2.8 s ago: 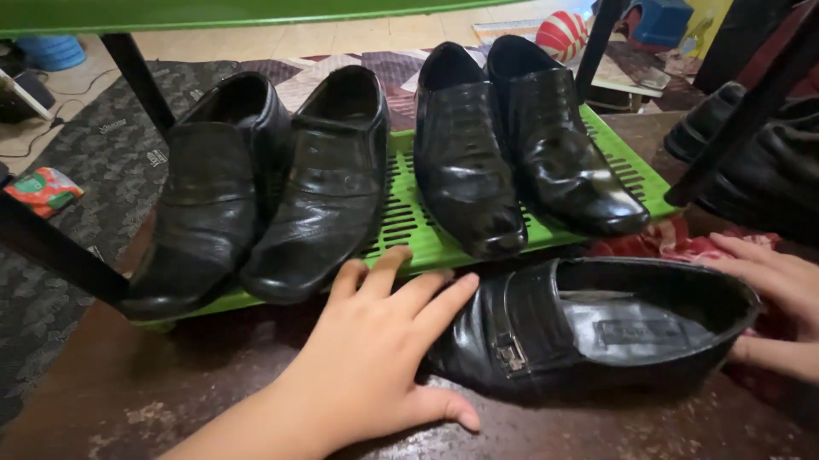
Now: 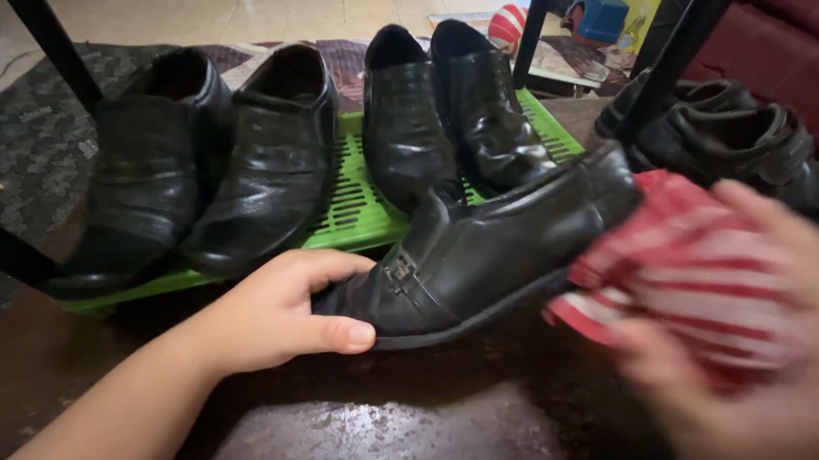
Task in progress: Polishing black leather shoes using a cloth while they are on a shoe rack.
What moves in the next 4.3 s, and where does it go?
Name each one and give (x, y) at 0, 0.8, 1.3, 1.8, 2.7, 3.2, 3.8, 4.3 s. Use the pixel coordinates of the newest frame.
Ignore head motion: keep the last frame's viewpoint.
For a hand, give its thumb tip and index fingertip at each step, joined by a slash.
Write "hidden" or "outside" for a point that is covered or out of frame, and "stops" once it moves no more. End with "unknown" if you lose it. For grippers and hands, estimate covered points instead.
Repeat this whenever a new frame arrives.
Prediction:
black leather shoe with metal buckle: (480, 256) (460, 253) (465, 264) (467, 259) (450, 257) (460, 257) (468, 257) (445, 256)
red and white striped cloth: (678, 275) (594, 231) (601, 241) (588, 232) (557, 262) (595, 238) (605, 248) (550, 279)
left hand: (367, 342)/(392, 295) (363, 374)/(396, 292) (375, 367)/(401, 294) stops
right hand: (624, 330)/(727, 205) (578, 285)/(607, 213) (590, 286)/(618, 216) (577, 277)/(626, 203) (548, 324)/(555, 239) (591, 287)/(592, 238) (581, 304)/(567, 245) (543, 342)/(545, 263)

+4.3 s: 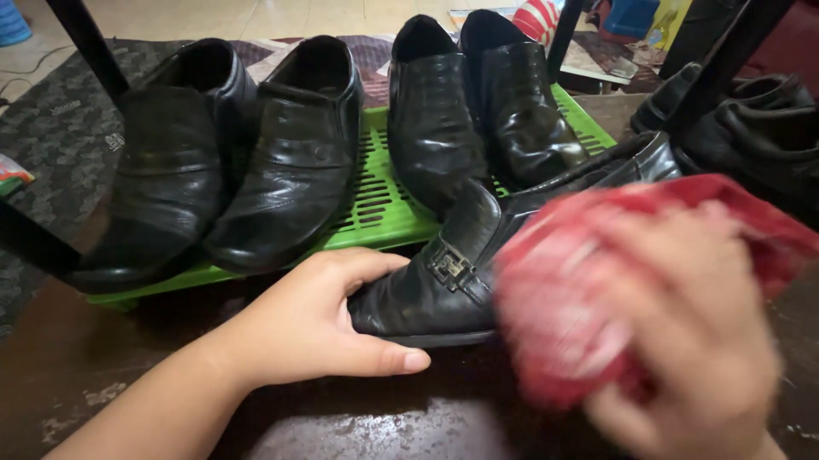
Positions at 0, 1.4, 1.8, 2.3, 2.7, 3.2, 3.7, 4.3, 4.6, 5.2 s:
black leather shoe with metal buckle: (484, 253) (483, 259) (492, 270) (412, 309) (479, 293) (409, 296) (405, 302) (405, 302) (646, 246) (651, 244)
red and white striped cloth: (601, 281) (596, 284) (604, 272) (517, 330) (577, 308) (503, 283) (505, 328) (501, 308) (459, 324) (453, 315)
left hand: (414, 366)/(432, 289) (447, 373)/(446, 320) (436, 376)/(432, 318) (375, 384)/(427, 292) (400, 376)/(429, 299) (410, 340)/(410, 275) (406, 332)/(383, 281) (416, 335)/(385, 281) (405, 326)/(386, 280) (411, 320)/(390, 277)
right hand: (590, 348)/(599, 264) (594, 347)/(598, 263) (596, 318)/(622, 234) (531, 405)/(496, 323) (573, 355)/(574, 271) (547, 332)/(484, 272) (544, 364)/(450, 307) (544, 321)/(478, 270) (499, 365)/(431, 302) (494, 358)/(426, 292)

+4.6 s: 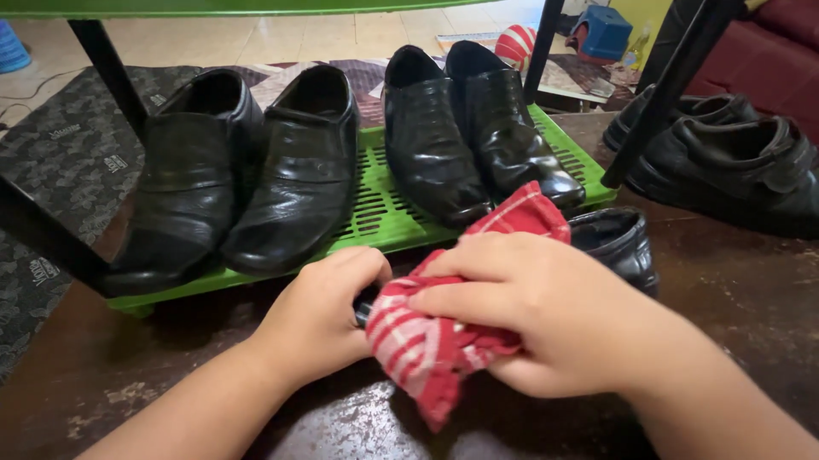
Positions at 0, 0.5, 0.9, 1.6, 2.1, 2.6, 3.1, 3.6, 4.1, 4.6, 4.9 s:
black leather shoe with metal buckle: (608, 249) (611, 247) (398, 295) (402, 306) (604, 278) (598, 272) (606, 273) (617, 270) (407, 312) (411, 314) (613, 259)
red and white striped cloth: (448, 319) (442, 311) (486, 303) (490, 307) (424, 308) (426, 304) (435, 300) (449, 296) (495, 266) (496, 269) (448, 302)
left hand: (400, 329)/(383, 287) (406, 323)/(386, 285) (408, 320)/(378, 280) (408, 332)/(395, 253) (403, 309)/(380, 230) (412, 316)/(376, 224) (418, 322)/(382, 240) (423, 342)/(397, 246) (422, 337)/(388, 230) (417, 335)/(382, 215) (420, 336)/(392, 219)
right hand: (484, 355)/(423, 300) (479, 348)/(418, 292) (536, 313)/(475, 263) (537, 313)/(479, 270) (418, 368)/(405, 293) (433, 354)/(377, 309) (446, 347)/(385, 309) (451, 342)/(400, 307) (489, 306)/(446, 276) (489, 295)/(447, 268) (462, 351)/(405, 326)

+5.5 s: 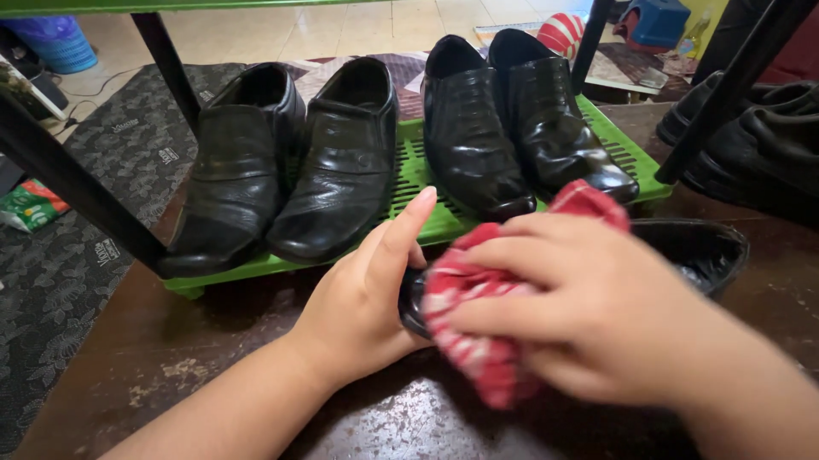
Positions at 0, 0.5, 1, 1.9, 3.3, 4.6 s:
black leather shoe with metal buckle: (672, 258) (661, 257) (665, 261) (451, 309) (446, 309) (525, 281)
red and white striped cloth: (493, 296) (487, 296) (488, 286) (536, 283) (519, 275) (609, 246)
left hand: (459, 325)/(424, 189) (459, 326)/(430, 190) (460, 330)/(434, 195) (456, 338)/(444, 200) (446, 344)/(446, 288) (454, 340)/(447, 281)
right hand: (517, 337)/(456, 313) (507, 336)/(443, 316) (489, 325)/(445, 290) (542, 323)/(495, 299) (535, 311)/(478, 282) (620, 287)/(579, 274)

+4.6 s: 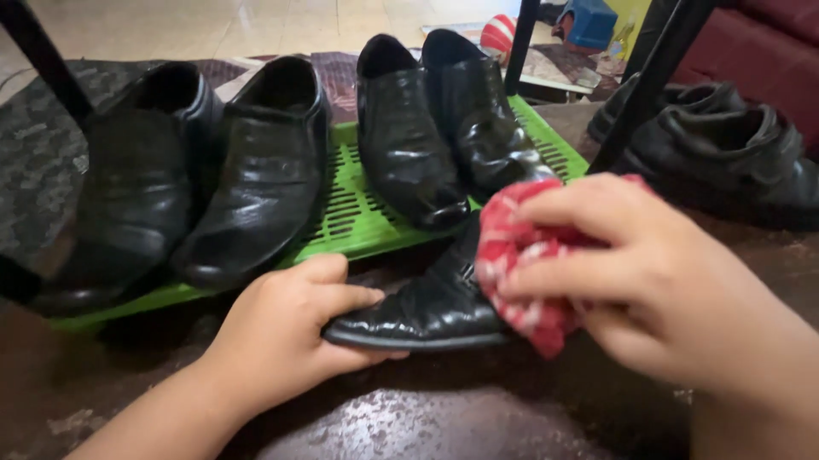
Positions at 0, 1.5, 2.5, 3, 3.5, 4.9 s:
black leather shoe with metal buckle: (463, 291) (497, 280) (483, 284) (495, 282) stops
red and white striped cloth: (537, 256) (607, 240) (565, 272) (581, 262) (644, 245) (654, 233)
right hand: (551, 296)/(508, 287) (667, 267)/(613, 236) (613, 327)/(566, 310) (630, 297)/(572, 272) (686, 249)/(632, 207) (652, 242)/(637, 184)

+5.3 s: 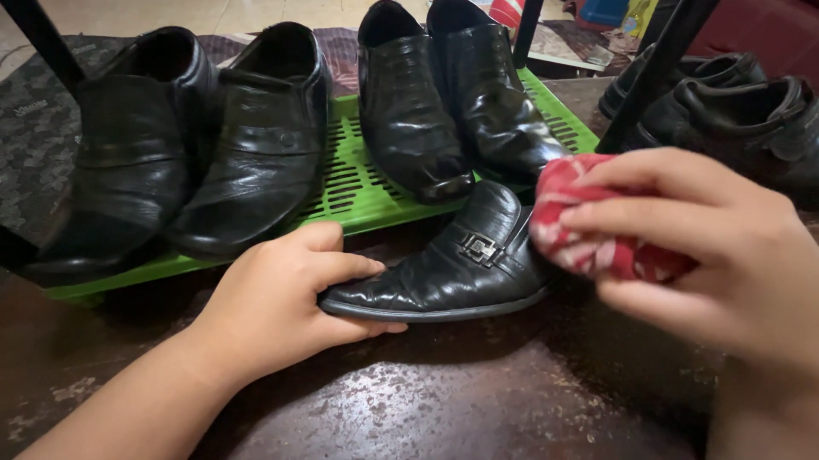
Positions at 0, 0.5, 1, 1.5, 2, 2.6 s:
black leather shoe with metal buckle: (496, 253) (494, 255) (494, 255) (495, 255) (483, 260) (478, 298)
red and white striped cloth: (595, 224) (609, 204) (612, 198) (582, 211) (559, 228) (535, 248)
left hand: (395, 336)/(385, 267) (393, 335)/(384, 267) (393, 336)/(384, 267) (394, 335)/(383, 272) (395, 337)/(379, 281) (391, 381)/(365, 246)
right hand: (607, 276)/(581, 212) (605, 241)/(592, 177) (606, 231)/(599, 171) (582, 259)/(565, 198) (563, 266)/(574, 193) (540, 301)/(526, 215)

